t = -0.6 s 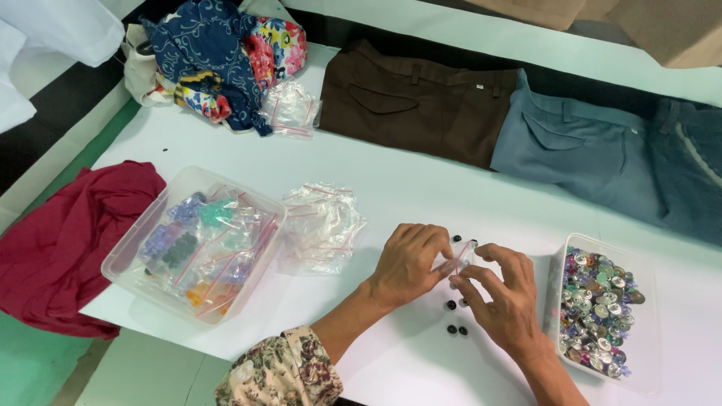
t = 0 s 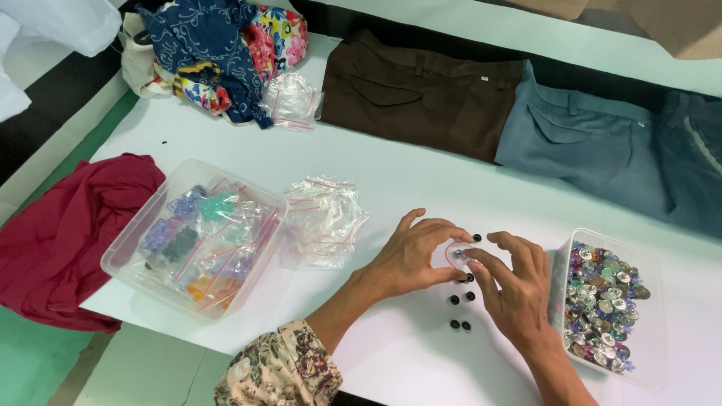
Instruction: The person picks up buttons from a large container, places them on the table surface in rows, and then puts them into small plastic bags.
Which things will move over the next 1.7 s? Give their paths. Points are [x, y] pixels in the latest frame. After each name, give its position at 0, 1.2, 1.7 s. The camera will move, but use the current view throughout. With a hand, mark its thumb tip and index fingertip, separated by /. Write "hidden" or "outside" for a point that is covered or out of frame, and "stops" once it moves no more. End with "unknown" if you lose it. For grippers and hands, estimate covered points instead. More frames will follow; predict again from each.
small clear zip bag: [459, 255] [452, 239] [450, 237]
left hand: [464, 278]/[469, 245] [459, 259]/[457, 221] [459, 258]/[457, 221]
right hand: [474, 263]/[471, 255] [477, 237]/[475, 223] [486, 248]/[486, 231]

